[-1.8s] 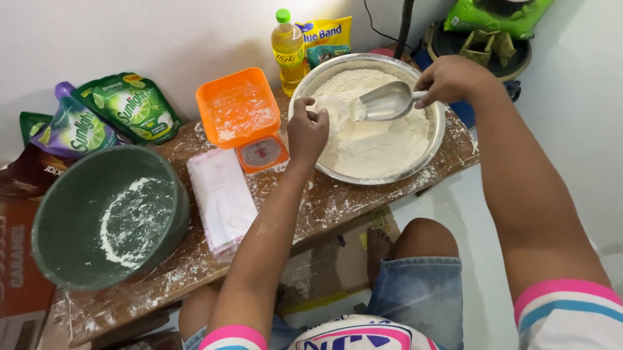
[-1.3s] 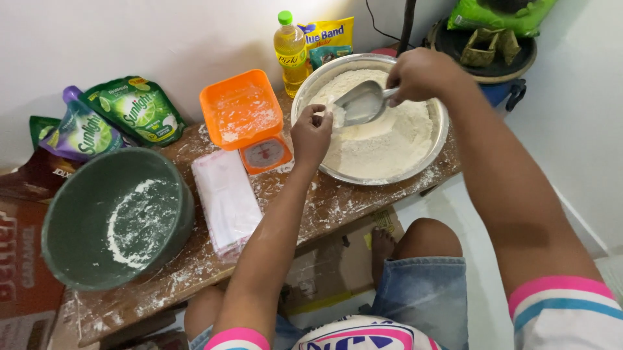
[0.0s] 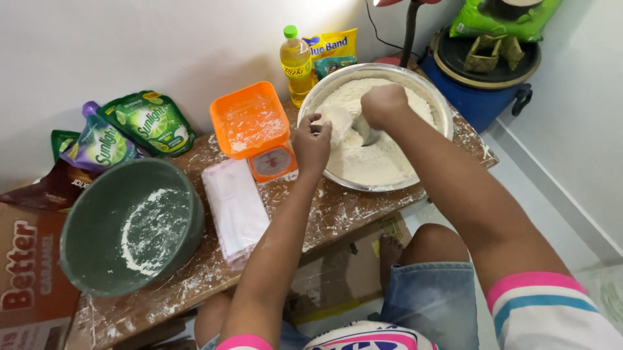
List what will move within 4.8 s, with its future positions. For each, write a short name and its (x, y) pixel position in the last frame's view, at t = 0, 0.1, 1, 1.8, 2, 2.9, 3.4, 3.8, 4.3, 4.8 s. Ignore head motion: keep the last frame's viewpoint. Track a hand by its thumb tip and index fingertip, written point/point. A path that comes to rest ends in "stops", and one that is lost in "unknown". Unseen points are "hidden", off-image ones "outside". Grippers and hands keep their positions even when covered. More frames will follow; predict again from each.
small clear plastic bag of flour: (337, 124) (337, 123) (324, 101) (320, 73) (312, 70) (236, 101) (244, 111) stops
left hand: (328, 124)/(321, 117) (336, 127)/(319, 119) (305, 113)/(306, 105) (302, 65)/(293, 52) (288, 67)/(280, 56) (211, 95)/(207, 89) (226, 106)/(219, 107) (223, 108)/(225, 106) (235, 118)/(232, 108) (232, 125)/(227, 114)
right hand: (377, 114)/(377, 117) (378, 120)/(375, 121) (338, 85)/(337, 85) (342, 54)/(341, 53) (329, 50)/(332, 51) (249, 81)/(255, 82) (257, 91)/(261, 93) (256, 88)/(258, 88) (255, 98)/(262, 94) (257, 108)/(264, 99)

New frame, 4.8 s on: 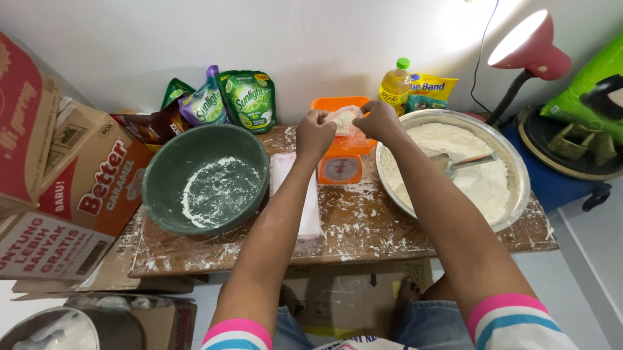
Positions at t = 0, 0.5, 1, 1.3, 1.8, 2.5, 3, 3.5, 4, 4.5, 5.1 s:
small clear plastic bag of flour: (344, 121) (344, 119) (344, 119) (344, 118) (344, 118) (344, 119) (344, 119) (343, 119) (343, 119) (346, 119) (364, 100)
left hand: (332, 127)/(328, 116) (331, 124)/(328, 114) (332, 122)/(330, 115) (333, 121)/(332, 116) (332, 121)/(332, 116) (332, 122)/(332, 117) (332, 122)/(332, 117) (331, 121)/(331, 117) (331, 122)/(331, 118) (333, 121)/(334, 118) (345, 84)/(350, 90)
right hand: (355, 120)/(362, 115) (358, 120)/(363, 114) (361, 117)/(364, 113) (360, 116)/(361, 112) (360, 116)/(362, 113) (356, 113)/(360, 114) (355, 116)/(360, 116) (355, 116)/(359, 116) (354, 116)/(359, 114) (357, 113)/(360, 110) (380, 85)/(377, 93)

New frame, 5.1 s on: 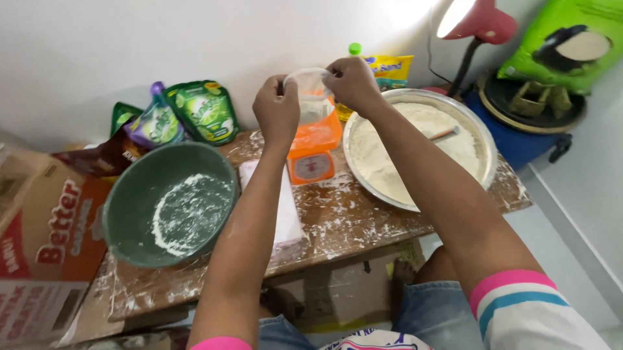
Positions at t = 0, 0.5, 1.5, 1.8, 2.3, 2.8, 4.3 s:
metal flour scoop: (440, 135) (440, 135) (427, 149) (434, 150) (449, 143) (459, 146) (451, 117)
small clear plastic bag of flour: (311, 96) (377, 111) (391, 141) (396, 143) (387, 144) (392, 148) (386, 141)
left hand: (288, 83)/(294, 88) (363, 97)/(356, 90) (379, 145)/(377, 146) (388, 148)/(382, 141) (374, 138)/(371, 136) (382, 156)/(376, 146) (374, 153)/(373, 145)
right hand: (326, 77)/(324, 86) (389, 85)/(386, 86) (429, 145)/(427, 150) (435, 142)/(437, 149) (463, 152)/(464, 144) (475, 157)/(477, 144) (490, 111)/(474, 125)

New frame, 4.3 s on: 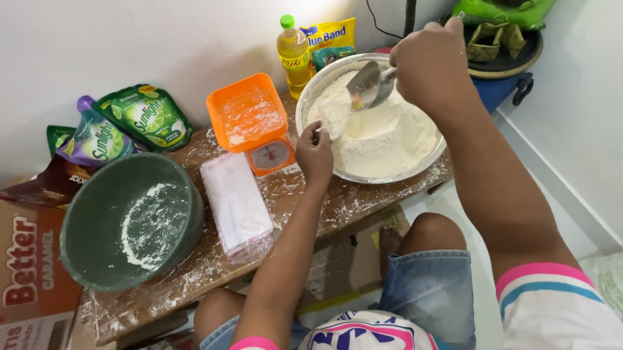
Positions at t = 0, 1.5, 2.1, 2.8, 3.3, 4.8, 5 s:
metal flour scoop: (373, 85) (367, 117) stops
small clear plastic bag of flour: (333, 117) (321, 81) (302, 60) (219, 91) (235, 106) (245, 131) (245, 131)
left hand: (322, 131)/(321, 123) (300, 65)/(303, 70) (276, 40)/(284, 35) (196, 78)/(202, 72) (220, 100)/(215, 99) (240, 174)/(237, 160) (261, 197)/(260, 188)
right hand: (424, 68)/(410, 86) (343, 59)/(343, 62) (327, 34)/(326, 32) (243, 65)/(246, 66) (252, 81)/(259, 80) (285, 139)/(286, 128) (290, 163)/(294, 154)

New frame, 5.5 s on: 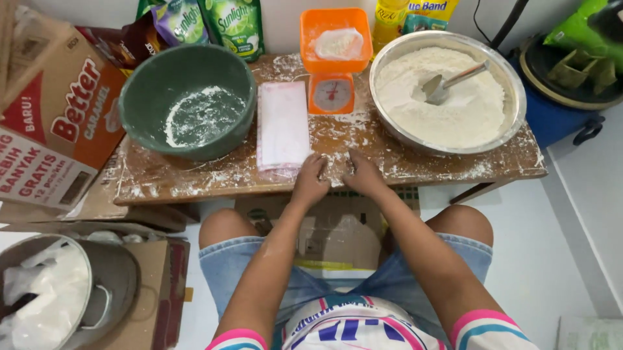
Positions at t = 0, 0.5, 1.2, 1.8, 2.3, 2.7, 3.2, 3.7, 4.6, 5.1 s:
left hand: (325, 181)/(328, 163) (327, 181)/(328, 169) (329, 181)/(329, 170) (329, 186)/(329, 175) stops

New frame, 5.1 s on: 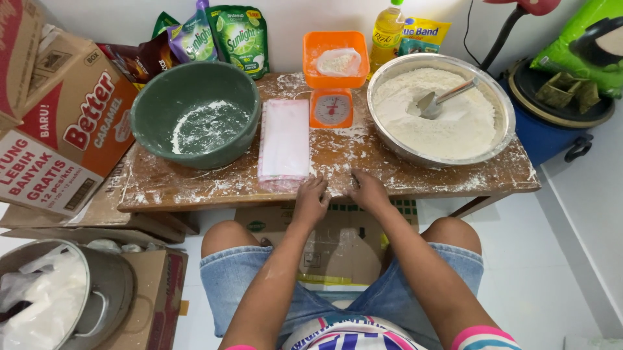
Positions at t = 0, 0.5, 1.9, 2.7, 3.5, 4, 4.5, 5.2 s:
small clear plastic bag of flour: (338, 62) (338, 62) (338, 62) (338, 62) (335, 54) (340, 46) (384, 18) (417, 62)
left hand: (329, 197)/(326, 185) (330, 198)/(328, 185) (331, 197)/(328, 183) (333, 59)/(318, 46) (318, 39)/(314, 42) (323, 26)/(321, 38) outside (404, 39)/(399, 53)
right hand: (347, 194)/(352, 173) (348, 193)/(352, 173) (348, 191)/(352, 171) (346, 64)/(356, 43) (348, 46)/(351, 42) (350, 37)/(353, 36) (399, 8)/(400, 8) (433, 45)/(432, 51)

